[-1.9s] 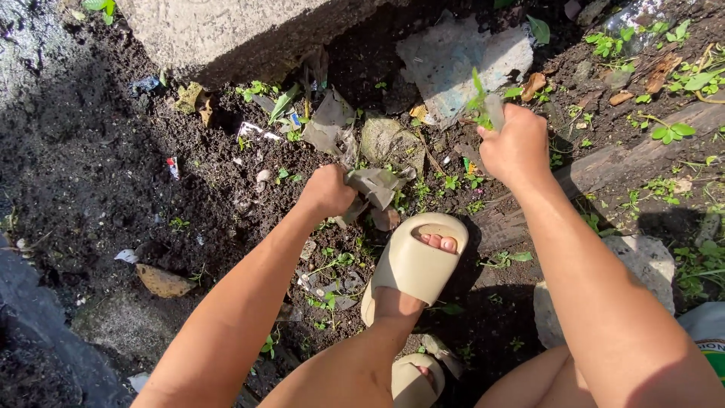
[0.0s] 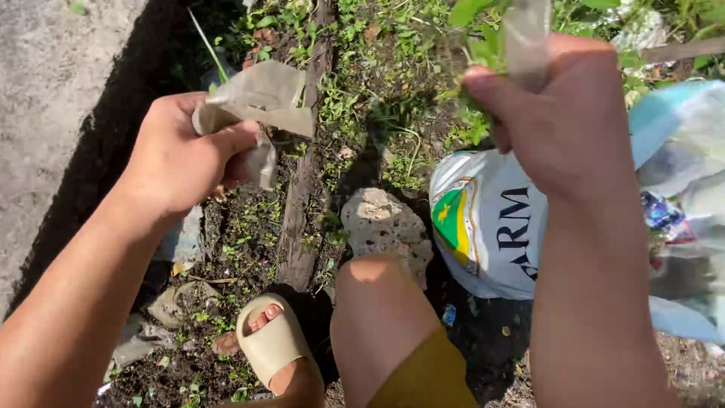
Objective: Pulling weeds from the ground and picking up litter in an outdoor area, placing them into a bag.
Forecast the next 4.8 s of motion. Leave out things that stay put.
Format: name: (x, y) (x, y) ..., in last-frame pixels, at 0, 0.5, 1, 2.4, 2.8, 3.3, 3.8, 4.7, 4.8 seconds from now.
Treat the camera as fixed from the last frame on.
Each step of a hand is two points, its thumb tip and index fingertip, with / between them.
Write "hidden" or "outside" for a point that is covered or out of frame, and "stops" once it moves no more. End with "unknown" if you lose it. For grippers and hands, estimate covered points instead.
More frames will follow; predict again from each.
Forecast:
crumpled gray plastic scrap: (261, 108) outside hidden hidden hidden hidden hidden hidden hidden
handful of weeds with a clear plastic strip: (504, 45) outside hidden hidden hidden hidden hidden hidden hidden
bunch of weeds with long serrated leaves: hidden hidden hidden (412, 131) (355, 115) (213, 173) (192, 188) (191, 195) (204, 198)
left hand: (255, 128)/(259, 136) (687, 206)/(662, 193) (506, 109)/(496, 77) (327, 103)/(322, 104) (284, 114)/(296, 125) (236, 165)/(255, 163) (211, 158)/(224, 163) (212, 163)/(218, 170) (235, 165)/(233, 178)
right hand: (470, 79)/(484, 94) outside (646, 190)/(670, 162) (428, 144)/(429, 139) (369, 122)/(364, 115) (290, 193)/(276, 181) (341, 223)/(331, 227) (293, 147)/(285, 142) (294, 149)/(288, 145)

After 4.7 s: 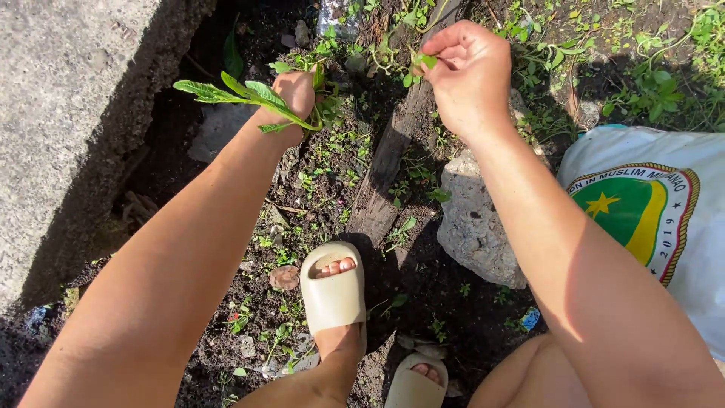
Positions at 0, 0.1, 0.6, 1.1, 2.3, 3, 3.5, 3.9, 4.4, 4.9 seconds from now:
bunch of weeds with long serrated leaves: (278, 102) (293, 108) (329, 107) (303, 111) (268, 96) (266, 115) (273, 116) (270, 116) (308, 116) (389, 115)
small green weed sprig: (417, 68) (413, 75) (389, 89) hidden hidden hidden hidden hidden hidden hidden
thin-stemmed leafy weed: hidden hidden (408, 17) (408, 17) (408, 17) (408, 10) (408, 5) outside (455, 43) (535, 87)
left hand: (308, 67)/(313, 79) (336, 75)/(329, 91) (369, 70)/(375, 84) (339, 77)/(338, 86) (279, 43)/(272, 55) (275, 62)/(269, 74) (285, 64)/(282, 76) (287, 66)/(277, 77) (330, 66)/(318, 74) (458, 45)/(425, 50)
right hand: (431, 61)/(428, 49) (427, 66)/(424, 57) (393, 119)/(387, 91) (438, 177)/(438, 179) (402, 73)/(404, 69) (407, 48)/(409, 34) (404, 51)/(410, 55) (404, 21)/(398, 27) (451, 47)/(446, 64) (530, 76)/(511, 86)

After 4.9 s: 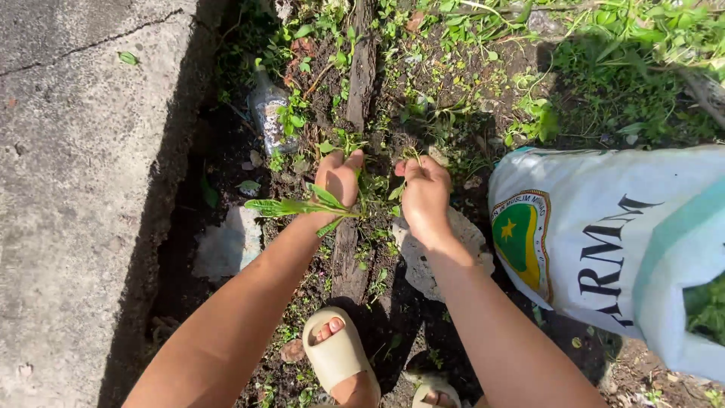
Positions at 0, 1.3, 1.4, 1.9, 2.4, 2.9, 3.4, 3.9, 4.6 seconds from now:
bunch of weeds with long serrated leaves: (331, 202) outside outside outside outside outside outside hidden hidden
left hand: (358, 150)/(341, 152) (664, 274)/(617, 246) (568, 199)/(527, 193) outside outside outside outside outside outside
right hand: (412, 157)/(401, 167) outside outside (645, 40)/(658, 25) outside outside outside outside outside

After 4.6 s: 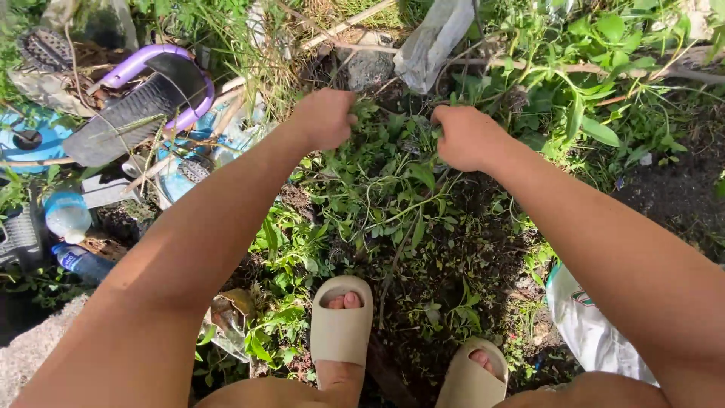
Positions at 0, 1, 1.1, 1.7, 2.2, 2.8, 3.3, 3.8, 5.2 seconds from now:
long bare branch: (578, 68) (578, 68) (578, 68) (586, 30) outside outside outside outside outside
translucent white plastic wrapper: (434, 43) (434, 43) (434, 43) (419, 25) outside outside outside outside (215, 108)
left hand: (348, 125)/(345, 115) (373, 173)/(380, 163) (389, 196)/(395, 182) (370, 216)/(383, 184) (343, 114)/(335, 108) (323, 83)/(326, 68) (284, 50)/(289, 13) outside (450, 22)/(421, 34)
right hand: (445, 137)/(438, 122) (552, 119)/(563, 78) (531, 106)/(557, 74) (543, 54)/(564, 46) outside outside outside outside outside

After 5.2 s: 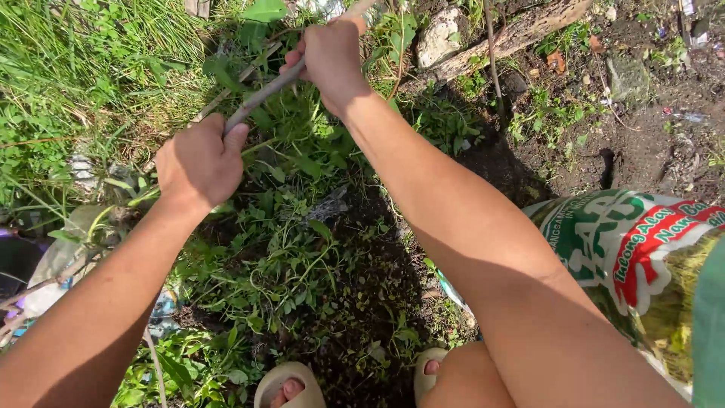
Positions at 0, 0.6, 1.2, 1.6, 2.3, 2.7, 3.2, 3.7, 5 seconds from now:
long bare branch: (283, 79) (257, 47) (243, 110) (180, 108) outside outside outside stops
large clump of leafy weeds and grass: hidden hidden hidden hidden (181, 148) (181, 148) (181, 148) (234, 127) hidden
left hand: (245, 125)/(229, 140) (124, 143)/(103, 157) outside outside outside (146, 236)/(135, 202) (230, 243)/(226, 218) (238, 248)/(233, 224) (272, 210)/(256, 183)
right hand: (309, 34)/(313, 36) (439, 99)/(456, 86) (414, 56)/(421, 82) (478, 57)/(477, 64) (279, 132)/(277, 107) (283, 162)/(272, 155) (323, 185)/(296, 168) (290, 157)/(246, 132) unknown

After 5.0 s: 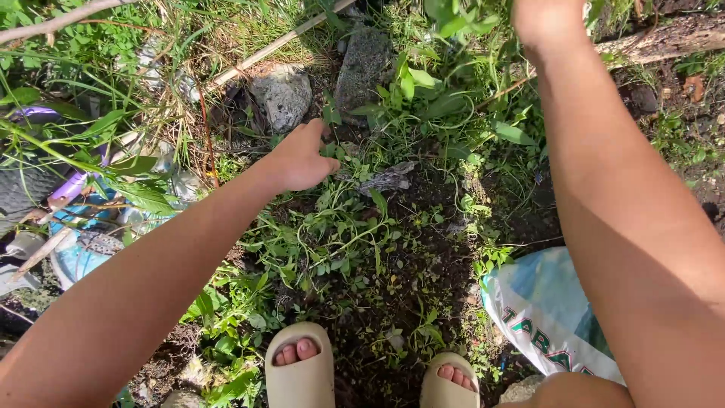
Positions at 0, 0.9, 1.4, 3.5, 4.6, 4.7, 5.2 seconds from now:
large clump of leafy weeds and grass: hidden (465, 68) (573, 81) (276, 148) (328, 130) (331, 149) (361, 147)
left hand: (338, 164)/(326, 130) (357, 173)/(358, 147) (424, 160)/(421, 118) outside/(239, 5) unknown

